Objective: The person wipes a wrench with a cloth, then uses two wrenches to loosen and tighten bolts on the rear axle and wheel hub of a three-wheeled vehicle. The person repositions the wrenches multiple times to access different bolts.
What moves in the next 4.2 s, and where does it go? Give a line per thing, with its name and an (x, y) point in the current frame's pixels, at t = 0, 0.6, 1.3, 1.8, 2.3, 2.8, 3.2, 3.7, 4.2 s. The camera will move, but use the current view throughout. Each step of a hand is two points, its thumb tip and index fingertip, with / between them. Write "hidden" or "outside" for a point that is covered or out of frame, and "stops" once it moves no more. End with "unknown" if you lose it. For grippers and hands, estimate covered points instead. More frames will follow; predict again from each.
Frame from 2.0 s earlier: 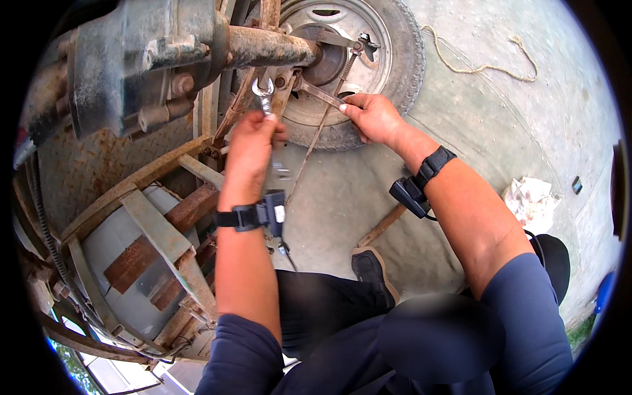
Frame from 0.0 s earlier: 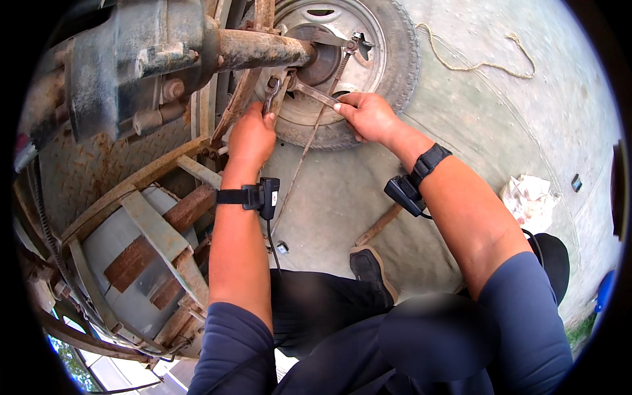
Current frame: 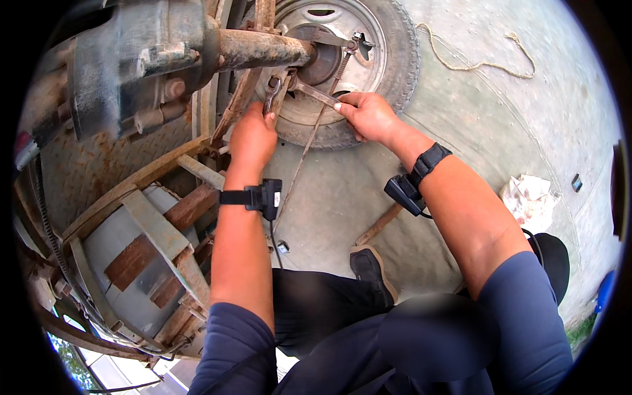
shiny silver combination wrench: (268, 113) (325, 107) (328, 66) (323, 110) (303, 139) (324, 109) (327, 100) (286, 126) (316, 132)
left hand: (269, 115)/(261, 114) (305, 90)/(315, 92) (292, 69)/(313, 60) (301, 89)/(315, 95) (296, 120)/(310, 128) (303, 95)/(321, 97) (302, 86)/(320, 88) (290, 106)/(297, 123) (303, 110)/(319, 121)

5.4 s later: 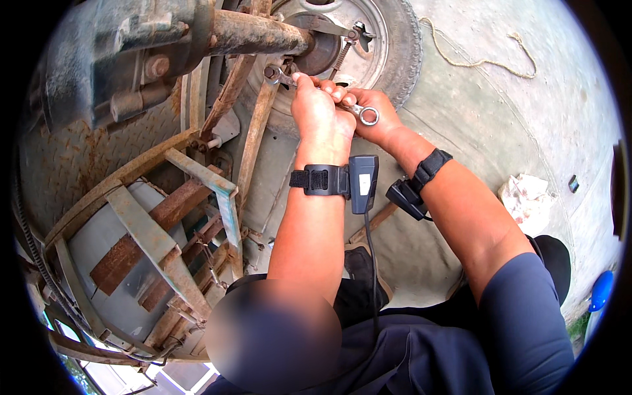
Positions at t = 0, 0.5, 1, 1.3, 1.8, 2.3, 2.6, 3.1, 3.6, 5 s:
shiny silver combination wrench: (322, 92) (322, 92) (289, 118) (279, 118) (301, 161) (308, 144) (305, 117) (318, 86) (319, 91) (315, 100)
dull rusty open-end wrench: hidden hidden (324, 91) (322, 88) (326, 91) (322, 95) (322, 94) hidden hidden (325, 70)
left hand: (296, 75)/(318, 80) (296, 74)/(318, 80) (287, 97)/(293, 117) (282, 102)/(290, 119) (296, 136)/(309, 151) (298, 123)/(314, 132) (291, 96)/(308, 106) (293, 74)/(310, 74) (296, 71)/(314, 76) (297, 74)/(314, 84)
right hand: (341, 109)/(335, 100) (340, 107)/(336, 98) (339, 100)/(340, 98) (336, 99)/(337, 96) (337, 100)/(337, 98) (335, 105)/(336, 100) (334, 106)/(336, 101) (338, 110)/(338, 106) (337, 104)/(337, 100) (338, 71)/(350, 70)

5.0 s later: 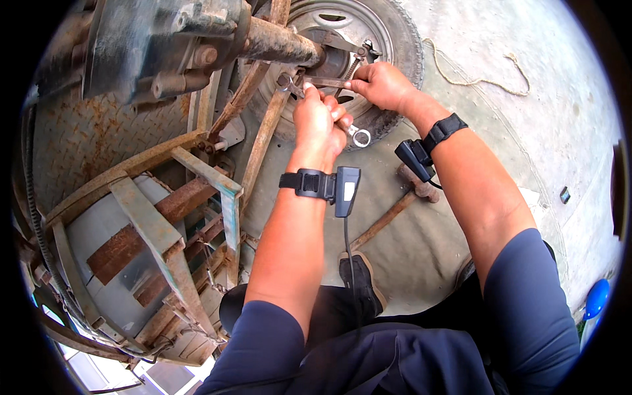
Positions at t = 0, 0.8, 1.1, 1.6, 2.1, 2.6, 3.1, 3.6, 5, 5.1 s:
shiny silver combination wrench: (324, 110) (317, 115) (316, 116) (308, 123) (305, 136) (309, 193) (349, 169) (343, 162) (311, 164) (311, 164)
dull rusty open-end wrench: (334, 83) (333, 96) (331, 90) (333, 91) (332, 91) (362, 114) (361, 127) (347, 143) (316, 150) (316, 149)
left hand: (309, 84)/(324, 95) (307, 91)/(322, 103) (307, 91)/(322, 103) (305, 97)/(315, 114) (299, 110)/(311, 124) (315, 174)/(321, 179) (342, 155)/(350, 156) (331, 147)/(342, 149) (316, 141)/(342, 144) (316, 142)/(343, 144)
right hand: (347, 84)/(357, 84) (344, 102)/(352, 105) (343, 94)/(352, 99) (345, 95)/(354, 103) (346, 98)/(354, 104) (371, 119)/(380, 123) (376, 147)/(383, 148) (358, 170)/(359, 163) (331, 180)/(323, 146) (331, 181)/(322, 147)

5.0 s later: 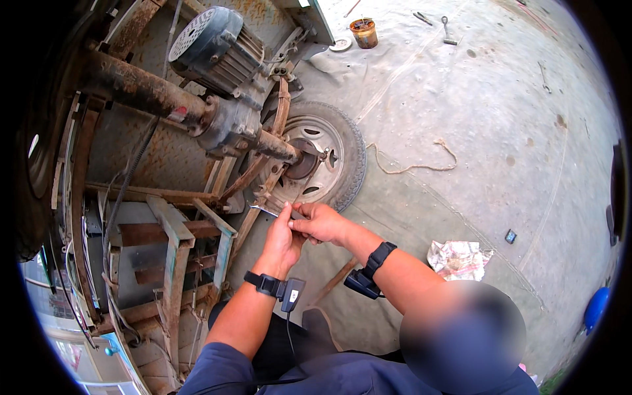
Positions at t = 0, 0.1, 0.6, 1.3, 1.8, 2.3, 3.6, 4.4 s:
left hand: (286, 204)/(301, 207) (286, 204)/(301, 208) (283, 205)/(298, 208) (281, 204)/(297, 207) (283, 205)/(298, 208) (281, 206)/(295, 211) (282, 205)/(298, 209) (273, 206)/(291, 204)
right hand: (290, 223)/(290, 208) (290, 223)/(290, 209) (287, 224)/(285, 210) (285, 223)/(282, 211) (287, 224)/(284, 213) (285, 226)/(284, 214) (285, 221)/(283, 222) (282, 217)/(286, 206)

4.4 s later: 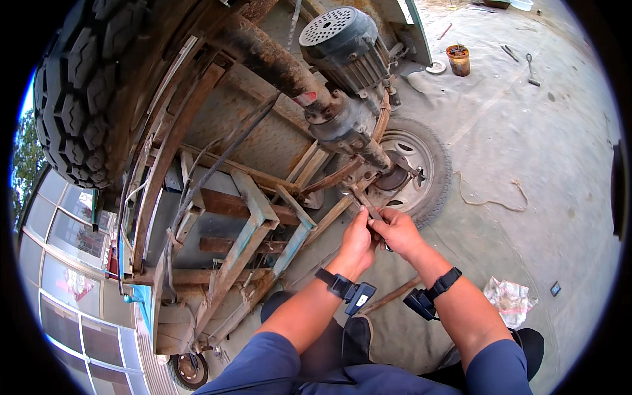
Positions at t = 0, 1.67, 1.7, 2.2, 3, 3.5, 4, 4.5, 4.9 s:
shiny silver combination wrench: (367, 219) (364, 253) (364, 254) (376, 227) (372, 192) (308, 108) (307, 103) (281, 101) (257, 137)
dull rusty open-end wrench: (371, 209) (380, 221) (380, 225) (393, 211) (304, 237) (287, 236) (289, 235) (296, 234) (298, 234)
left hand: (363, 209)/(380, 211) (357, 267)/(364, 277) (357, 271)/(362, 280) (331, 247)/(357, 246) (310, 249)/(311, 231) (295, 250)/(294, 232) (295, 248)/(295, 231) (302, 247)/(302, 230) (304, 246)/(305, 230)
right hand: (371, 222)/(373, 212) (375, 243)/(369, 219) (376, 249)/(374, 228) (417, 245)/(417, 262) (404, 247)/(387, 255) (352, 158)/(330, 156) (344, 146)/(327, 139) (315, 126)/(299, 125) (272, 168)/(272, 152)

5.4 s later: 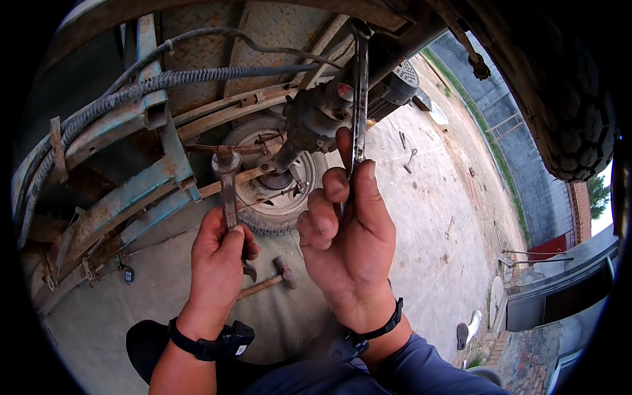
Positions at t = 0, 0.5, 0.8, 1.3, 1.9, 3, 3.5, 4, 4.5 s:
shiny silver combination wrench: (359, 111) (373, 109) (357, 103) (318, 73) (278, 38) (394, 113) (404, 104) (405, 108) (405, 123)
dull rusty open-end wrench: (231, 211) (236, 214) (235, 214) hidden hidden (244, 218) (245, 217) (263, 231) (211, 245)
left hand: (238, 227)/(241, 208) (242, 230)/(245, 210) (242, 229)/(245, 210) (251, 227)/(246, 201) (226, 231)/(243, 214) (249, 234)/(251, 216) (249, 232)/(252, 215) (269, 240)/(271, 229) (226, 262)/(200, 229)
right hand: (376, 164)/(341, 135) (393, 158)/(363, 130) (371, 136)/(338, 102) (283, 76)/(272, 71) (225, 29)/(231, 25) (398, 152)/(384, 134) (413, 150)/(395, 130) (397, 138)/(378, 129) (391, 136)/(374, 137)

